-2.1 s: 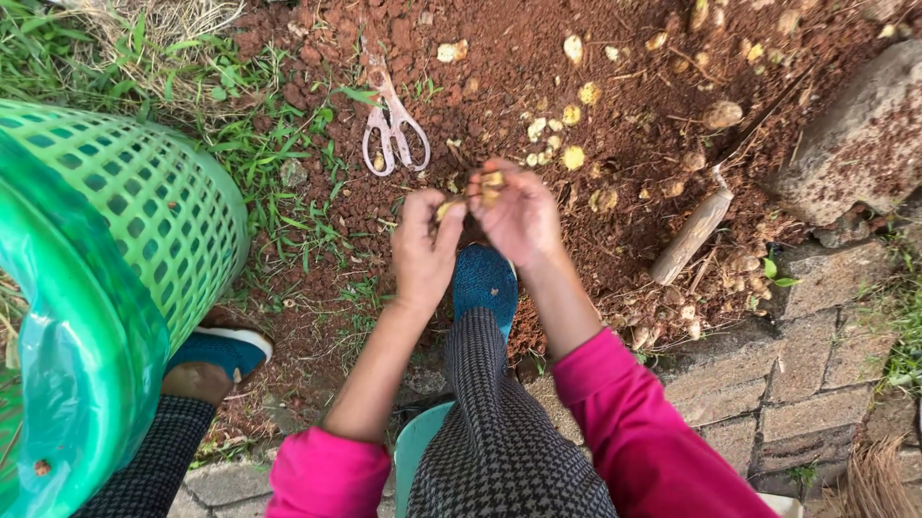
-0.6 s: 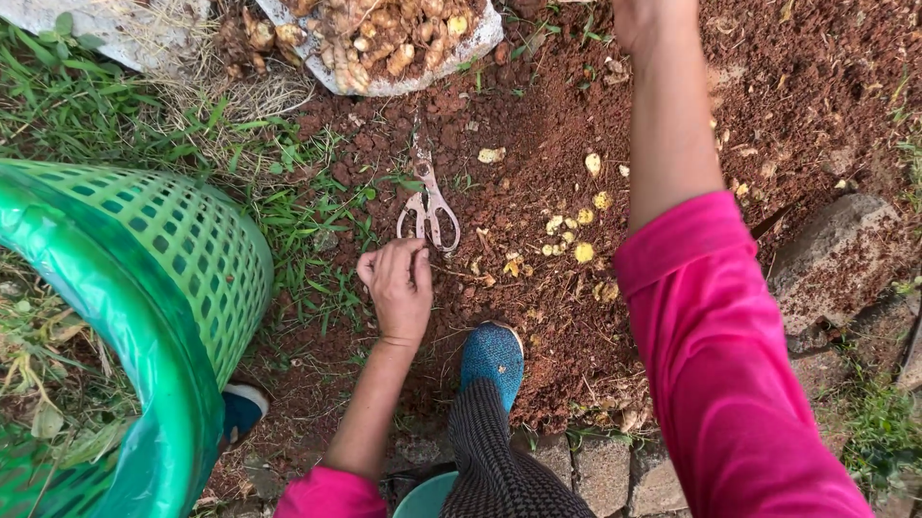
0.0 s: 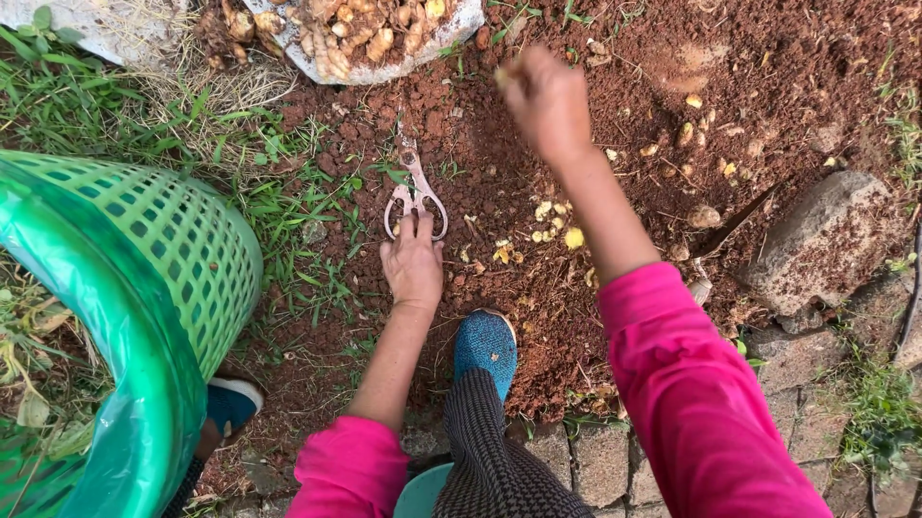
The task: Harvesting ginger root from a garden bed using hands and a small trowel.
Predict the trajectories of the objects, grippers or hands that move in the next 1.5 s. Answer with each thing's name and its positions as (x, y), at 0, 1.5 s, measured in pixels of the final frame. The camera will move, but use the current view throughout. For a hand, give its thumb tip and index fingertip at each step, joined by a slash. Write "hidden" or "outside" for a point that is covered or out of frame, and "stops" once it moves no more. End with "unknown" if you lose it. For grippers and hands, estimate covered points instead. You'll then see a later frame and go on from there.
pink-handled scissors: (413, 178) (324, 273)
left hand: (440, 245)/(424, 213) (310, 302)/(325, 308)
right hand: (512, 69)/(514, 80) (461, 195)/(453, 186)

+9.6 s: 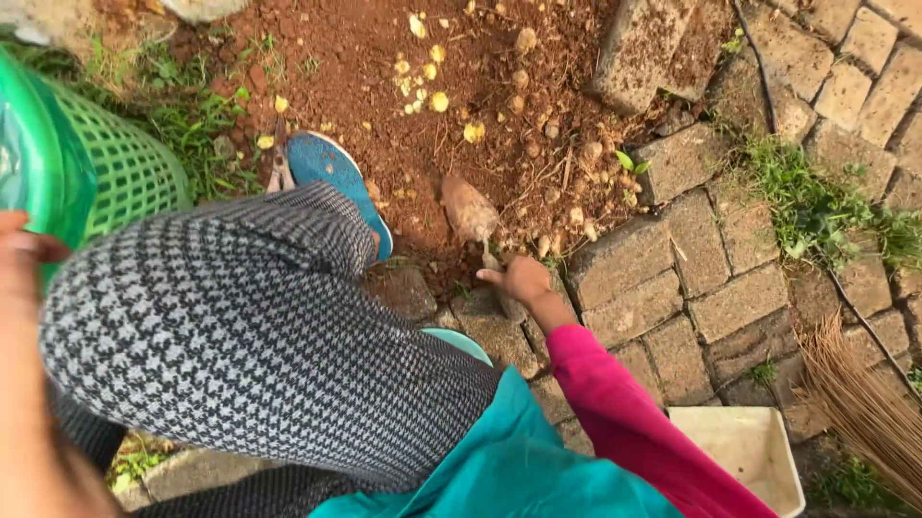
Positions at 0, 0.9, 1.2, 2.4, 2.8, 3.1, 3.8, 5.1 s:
pink-handled scissors: (279, 173) (279, 173) (279, 173) (371, 98) (437, 143) (487, 159) (510, 121) (504, 160)
small trowel with wooden handle: (484, 245) (484, 230) (486, 236) (460, 217) stops
right hand: (482, 268)/(504, 255) (498, 267)/(530, 242) (494, 280)/(512, 278) (382, 96)/(341, 109) (448, 156)/(437, 152) (501, 161)/(487, 162) (494, 172)/(528, 143) (502, 203)/(512, 170)

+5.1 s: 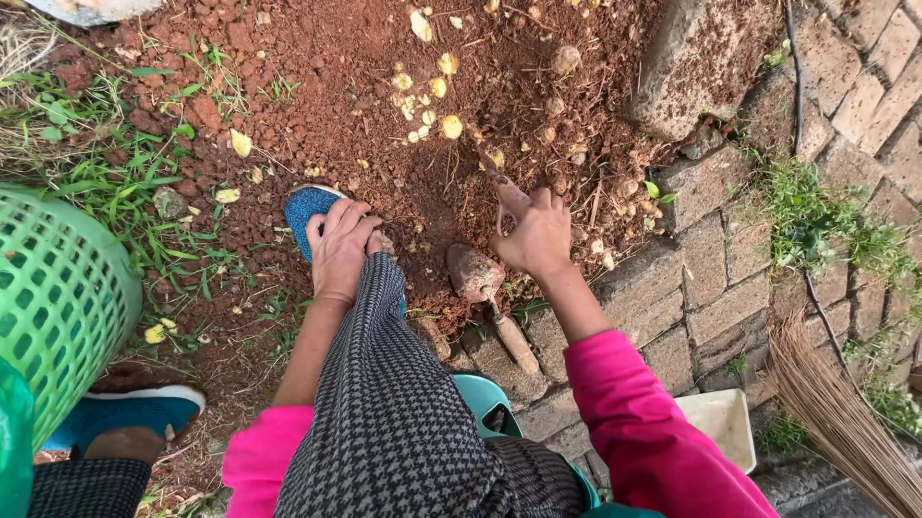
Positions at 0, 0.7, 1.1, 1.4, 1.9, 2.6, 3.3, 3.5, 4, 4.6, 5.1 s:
pink-handled scissors: (506, 191) (485, 179) (531, 175) (530, 175) (529, 175) (526, 174) (491, 156) (495, 159) (460, 221) (460, 247) (460, 247)
left hand: (375, 242)/(379, 225) (376, 247)/(378, 232) (380, 244)/(389, 229) (378, 239)/(386, 219) (385, 235)/(388, 217) (381, 225)/(385, 217) (389, 223)/(391, 213) (391, 225)/(391, 214) (393, 238)/(393, 227) stops
right hand: (499, 238)/(509, 193) (497, 226)/(494, 199) (513, 201)/(540, 147) (531, 177)/(511, 160) (517, 163)/(522, 151) (510, 219)/(524, 174) (500, 196)/(499, 164) (481, 208)/(494, 157) (438, 250)/(471, 203) (484, 142)/(495, 142) (498, 139)/(486, 120)

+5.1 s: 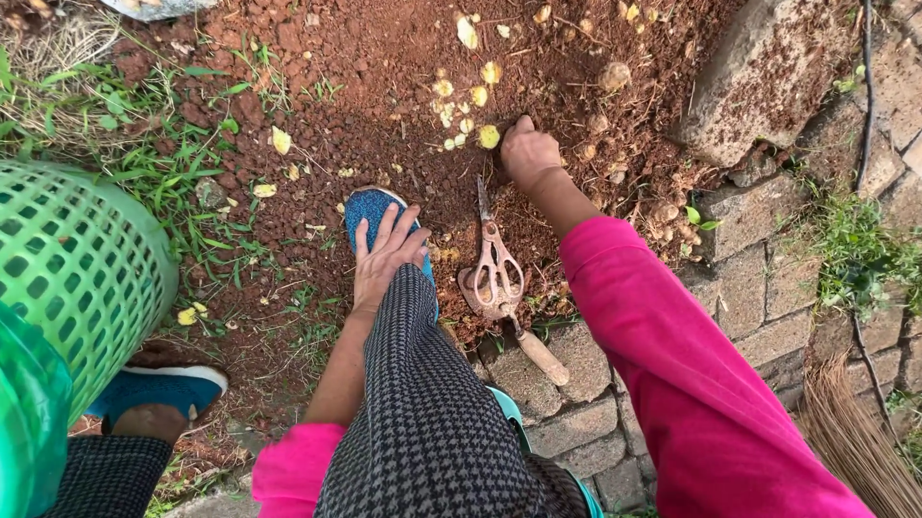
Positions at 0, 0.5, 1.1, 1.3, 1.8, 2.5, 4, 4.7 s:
pink-handled scissors: (493, 252) (493, 252) (487, 231) (493, 240) (488, 209) (482, 202) (490, 275) (500, 278)
small yellow ginger chunk: hidden hidden hidden hidden hidden hidden (483, 214) (368, 174)
left hand: (422, 252)/(427, 235) (403, 250)/(410, 234) (406, 162)/(406, 163) (429, 165)/(454, 158) (473, 147)/(486, 139) (468, 181)/(466, 209) (443, 230)/(440, 225) (365, 170)/(374, 166)
right hand: (539, 154)/(528, 133) (518, 175)/(529, 153) (454, 272)/(491, 224) (490, 264)/(497, 237) (499, 225)/(478, 216) (476, 190)/(468, 194) (486, 279)/(482, 259) (504, 280)/(501, 262)

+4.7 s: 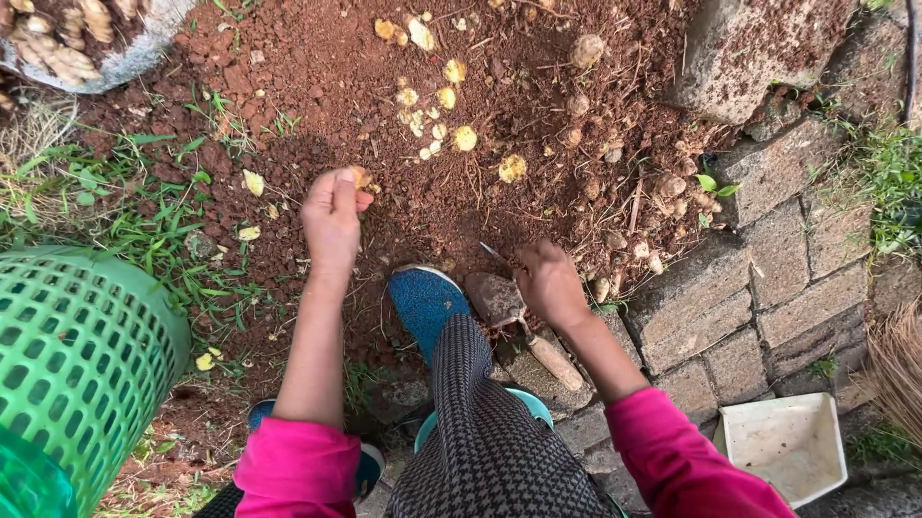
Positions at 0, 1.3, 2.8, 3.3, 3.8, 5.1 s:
pink-handled scissors: (507, 263) hidden (559, 281) stops
small trowel with wooden handle: (520, 325) (520, 325) (518, 288) (574, 61) outside (469, 123)
left hand: (356, 175)/(366, 170) (225, 26)/(224, 12) unknown
right hand: (515, 264)/(510, 246) outside/(31, 44) (532, 355)/(550, 326) (562, 144)/(582, 128) (538, 113)/(549, 67) (461, 205)/(482, 160)

